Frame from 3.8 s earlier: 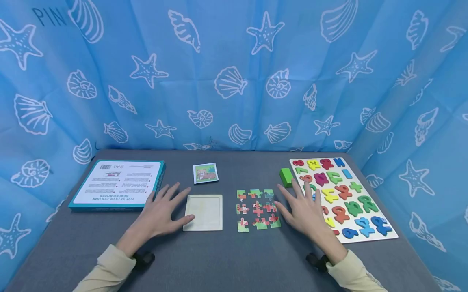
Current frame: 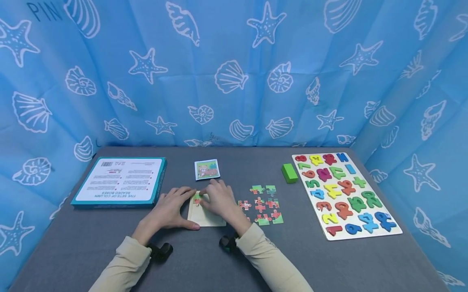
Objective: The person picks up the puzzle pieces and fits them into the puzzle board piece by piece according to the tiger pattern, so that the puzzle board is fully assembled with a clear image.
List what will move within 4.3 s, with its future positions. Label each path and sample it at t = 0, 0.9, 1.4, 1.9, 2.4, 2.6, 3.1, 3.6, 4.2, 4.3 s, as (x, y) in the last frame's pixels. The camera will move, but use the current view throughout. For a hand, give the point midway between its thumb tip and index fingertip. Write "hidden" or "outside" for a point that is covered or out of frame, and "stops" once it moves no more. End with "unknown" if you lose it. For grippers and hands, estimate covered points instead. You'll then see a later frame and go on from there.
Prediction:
green and orange puzzle edge piece: (257, 189) (257, 189) (257, 189) (257, 188) (257, 188) (256, 188) (249, 189) (231, 193) (214, 199) (212, 199)
right hand: (204, 199) (204, 196) (231, 185) (255, 187) (256, 190) (255, 190) (248, 190) (230, 195) (213, 201) (211, 201)

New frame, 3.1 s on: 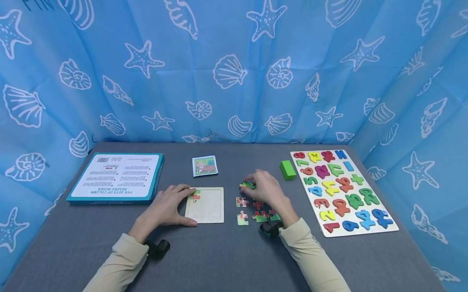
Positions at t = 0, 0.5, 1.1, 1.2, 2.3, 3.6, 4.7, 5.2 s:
green and orange puzzle edge piece: (247, 186) (229, 190) (212, 196) (210, 196) (205, 193) stops
right hand: (246, 187) (228, 192) (210, 198) (209, 198) (205, 195) (205, 196) (268, 182) (270, 187)

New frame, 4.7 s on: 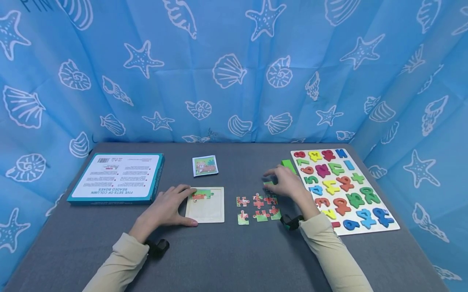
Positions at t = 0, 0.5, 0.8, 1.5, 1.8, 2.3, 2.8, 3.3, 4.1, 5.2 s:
green puzzle corner piece with dark tree: (268, 186) (269, 185) (269, 184) (265, 182) (256, 181) (236, 184) (221, 190) (216, 193) stops
right hand: (268, 182) (270, 187) (269, 187) (264, 183) (255, 183) (234, 185) (219, 193) (215, 196) stops

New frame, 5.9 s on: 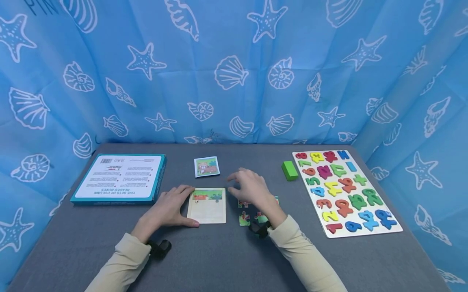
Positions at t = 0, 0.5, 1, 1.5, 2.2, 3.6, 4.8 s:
puzzle edge piece with tiger face: (243, 204) (243, 204) (243, 201) (242, 201) (236, 200) (198, 204) (198, 204)
right hand: (231, 186) (242, 193) (243, 204) (241, 204) (234, 202) (196, 208) (202, 206)

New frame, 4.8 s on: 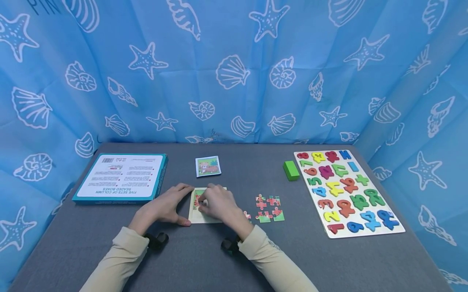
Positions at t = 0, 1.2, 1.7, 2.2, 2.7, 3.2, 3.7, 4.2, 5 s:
orange cross-shaped puzzle piece: (261, 202) (261, 202) (261, 202) (261, 202) (262, 200) (260, 199) (250, 197) (234, 198) (210, 202)
right hand: (203, 205) (215, 198) (238, 195) (255, 199) (261, 202) (259, 202) (248, 199) (231, 201) (208, 206)

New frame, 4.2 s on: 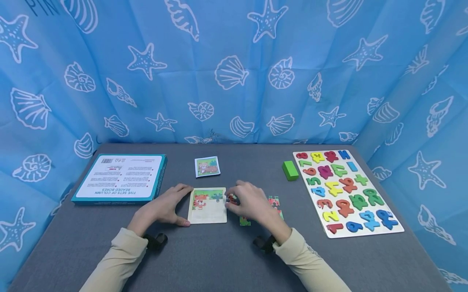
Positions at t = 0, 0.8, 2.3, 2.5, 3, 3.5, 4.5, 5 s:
orange cross-shaped puzzle piece: (233, 199) (209, 203) stops
right hand: (230, 202) (207, 207) stops

